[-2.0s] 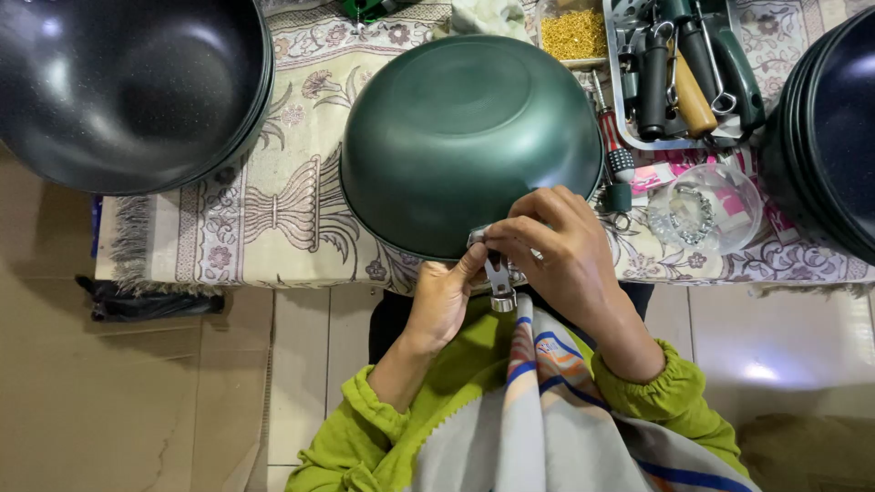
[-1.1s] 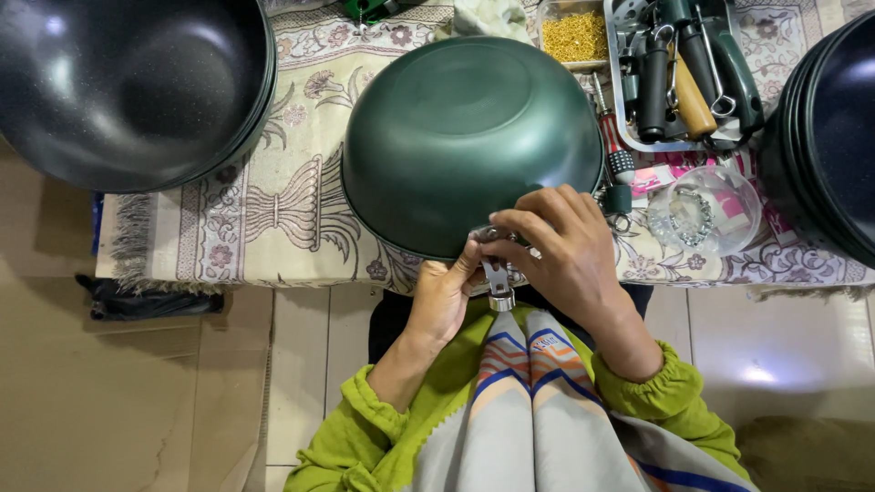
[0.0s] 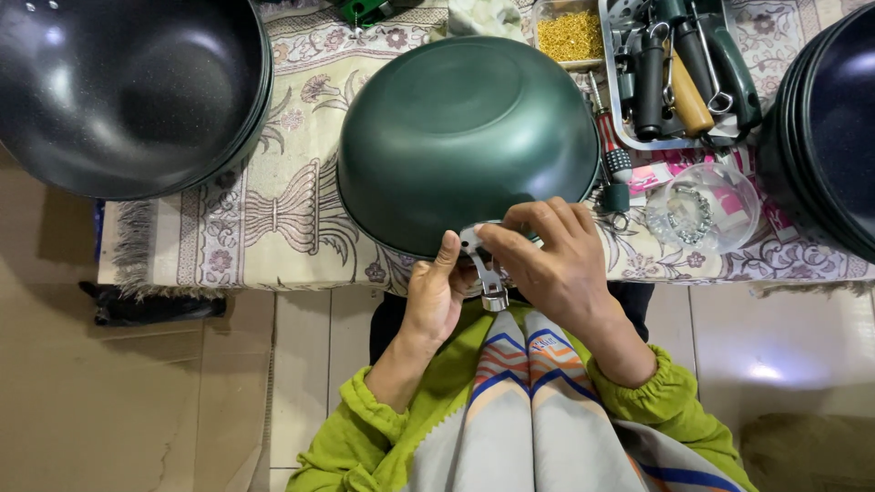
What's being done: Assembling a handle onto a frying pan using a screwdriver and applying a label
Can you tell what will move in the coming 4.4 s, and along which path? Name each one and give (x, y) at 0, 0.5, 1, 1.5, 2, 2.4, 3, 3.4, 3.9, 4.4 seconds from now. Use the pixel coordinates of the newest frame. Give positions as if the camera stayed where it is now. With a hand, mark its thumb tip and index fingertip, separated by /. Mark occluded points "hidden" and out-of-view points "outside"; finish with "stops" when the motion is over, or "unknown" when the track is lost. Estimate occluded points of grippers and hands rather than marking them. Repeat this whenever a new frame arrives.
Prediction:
right hand: (494, 234)/(482, 233) (480, 238)/(483, 233) (498, 231)/(487, 232) (568, 227)/(579, 210) (600, 220)/(604, 206) (593, 217)/(601, 207) (560, 229)/(560, 218) (504, 253)/(501, 247) (501, 251)/(497, 241) (537, 311)/(532, 299)

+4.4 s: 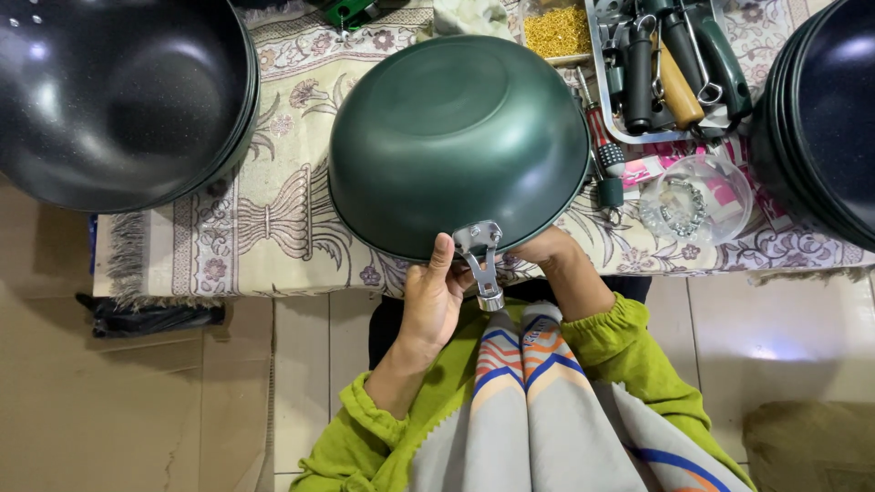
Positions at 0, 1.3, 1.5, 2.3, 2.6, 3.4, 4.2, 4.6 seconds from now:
silver metal handle bracket: (483, 264) (487, 267) (486, 270) (493, 268) (493, 265) (504, 264) (500, 273) (500, 278)
left hand: (450, 234)/(469, 233) (455, 237)/(472, 240) (457, 244)/(473, 248) (461, 247)/(473, 246) (459, 249)/(466, 245) (464, 244)/(473, 255) (465, 250)/(481, 257) (462, 244)/(478, 253)
right hand: (531, 311)/(525, 299) (495, 264)/(483, 242) (492, 264)/(483, 242) (569, 224)/(574, 224) (570, 228)/(575, 224) (538, 239)/(549, 251) (478, 264)/(477, 261) (478, 260)/(477, 257)

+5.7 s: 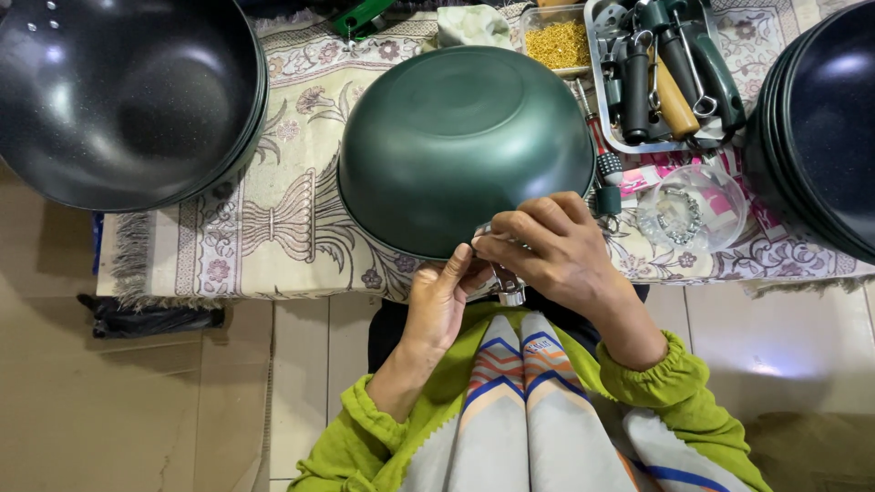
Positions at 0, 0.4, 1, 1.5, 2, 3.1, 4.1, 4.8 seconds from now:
right hand: (484, 241)/(489, 247) (474, 245)/(483, 243) (484, 234)/(484, 245) (472, 250)/(479, 241) (484, 240)/(483, 247) (478, 238)/(481, 248) (510, 230)/(510, 233) (468, 245)/(470, 238)

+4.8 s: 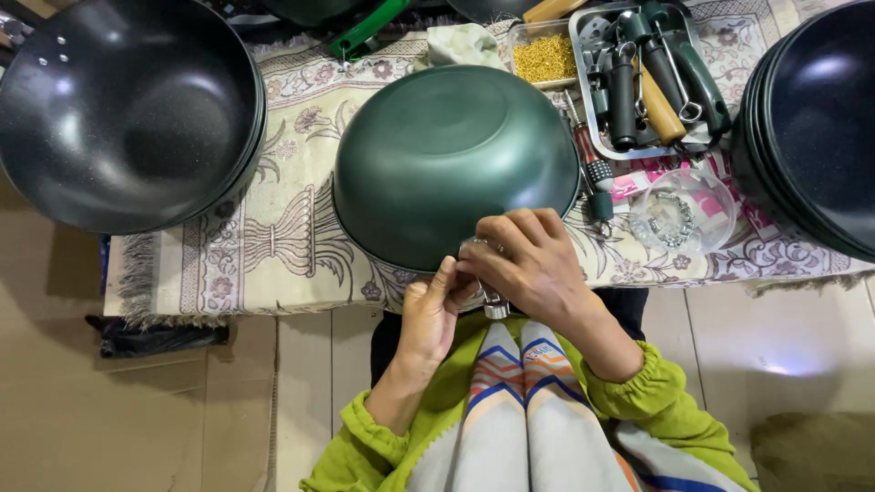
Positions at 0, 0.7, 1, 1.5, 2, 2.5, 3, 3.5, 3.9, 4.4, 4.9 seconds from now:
green frying pan with black interior: (457, 167) (460, 171) (460, 171) (457, 167) (467, 160) (460, 165) (447, 203) (443, 183) (434, 182) (439, 175) (430, 202)
silver metal handle bracket: (489, 284) (492, 288) (491, 288) (471, 275) (465, 301) (610, 314) (536, 321) (428, 325) (376, 308) (382, 297) (293, 246)
left hand: (450, 261)/(465, 264) (448, 261)/(466, 265) (447, 262)/(465, 264) (428, 262)/(446, 270) (431, 289)/(441, 293) (466, 294)/(486, 280) (414, 319)/(428, 335) (325, 258)/(302, 240) (400, 325)/(401, 311) (401, 292)/(388, 323) (326, 263)/(281, 219)
right hand: (461, 257)/(463, 250) (466, 264)/(468, 263) (462, 267)/(467, 262) (597, 205)/(615, 187) (520, 220)/(525, 194) (508, 292)/(477, 277) (435, 334)/(427, 319) (554, 271)/(556, 254) (588, 225)/(596, 201) (582, 189)/(586, 170) (568, 182)/(570, 160)

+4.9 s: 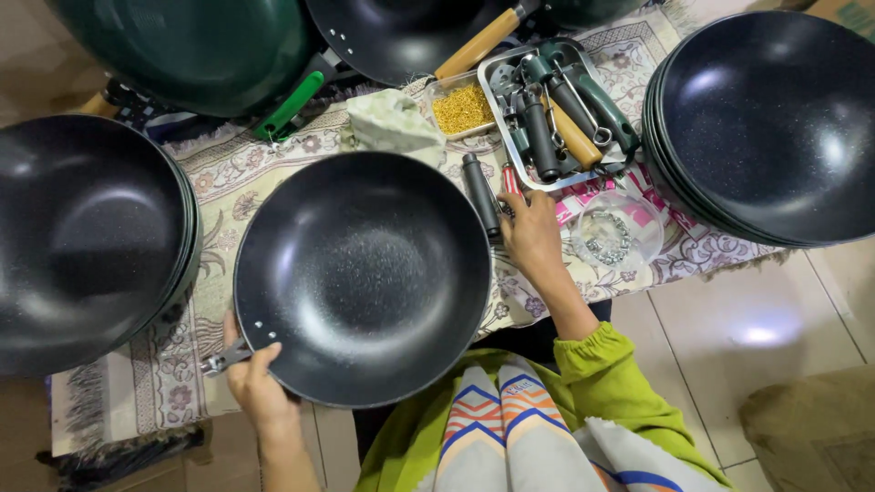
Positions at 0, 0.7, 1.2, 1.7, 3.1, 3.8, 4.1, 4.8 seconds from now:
green frying pan with black interior: (362, 279) (380, 280) (427, 254) (429, 250) (437, 243) stops
silver metal handle bracket: (226, 358) (240, 350) (281, 302) (273, 296) (277, 293) stops
stars-and-stripes screwdriver: (513, 184) (568, 207) (538, 213) (400, 261) (365, 251) (367, 258) (375, 249) (367, 253)
left hand: (279, 348)/(226, 313) (287, 341)/(217, 323) (314, 277)/(299, 272) (306, 295)/(309, 280) (320, 296)/(331, 298) stops
right hand: (505, 215)/(502, 195) (596, 233)/(577, 204) (574, 222)/(560, 201) (427, 273)/(421, 245) (416, 259)/(403, 228) (416, 275)/(415, 233) (421, 257)/(420, 219) (420, 262)/(403, 228)

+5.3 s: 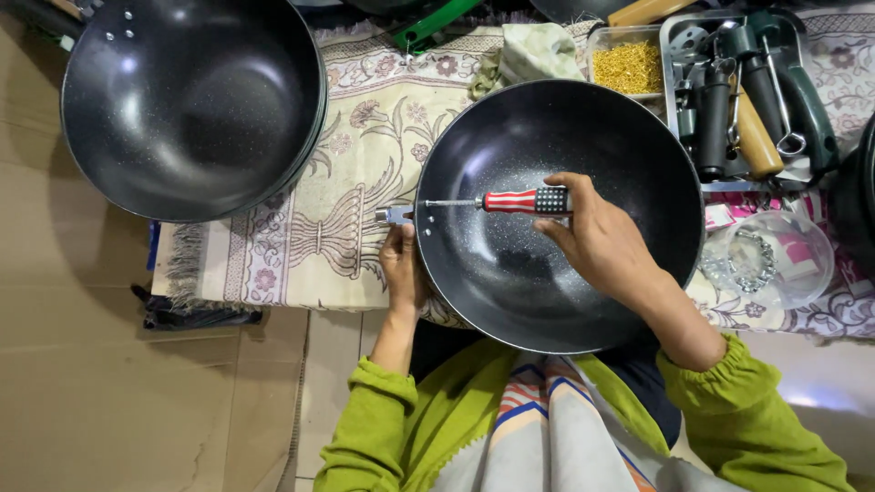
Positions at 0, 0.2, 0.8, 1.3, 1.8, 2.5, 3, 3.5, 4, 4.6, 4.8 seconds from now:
stars-and-stripes screwdriver: (511, 201) (505, 209) (506, 212) (521, 211) (520, 224) (512, 227) (508, 221) (509, 224) (509, 223) stops
right hand: (538, 225)/(551, 186) (534, 232)/(536, 197) (528, 239)/(541, 202) (546, 232)/(551, 198) (543, 237)/(545, 206) (542, 244)/(548, 209) (539, 242)/(545, 203) (536, 245)/(542, 209) (534, 244)/(539, 209) (533, 244)/(538, 206) (538, 223)/(551, 205)

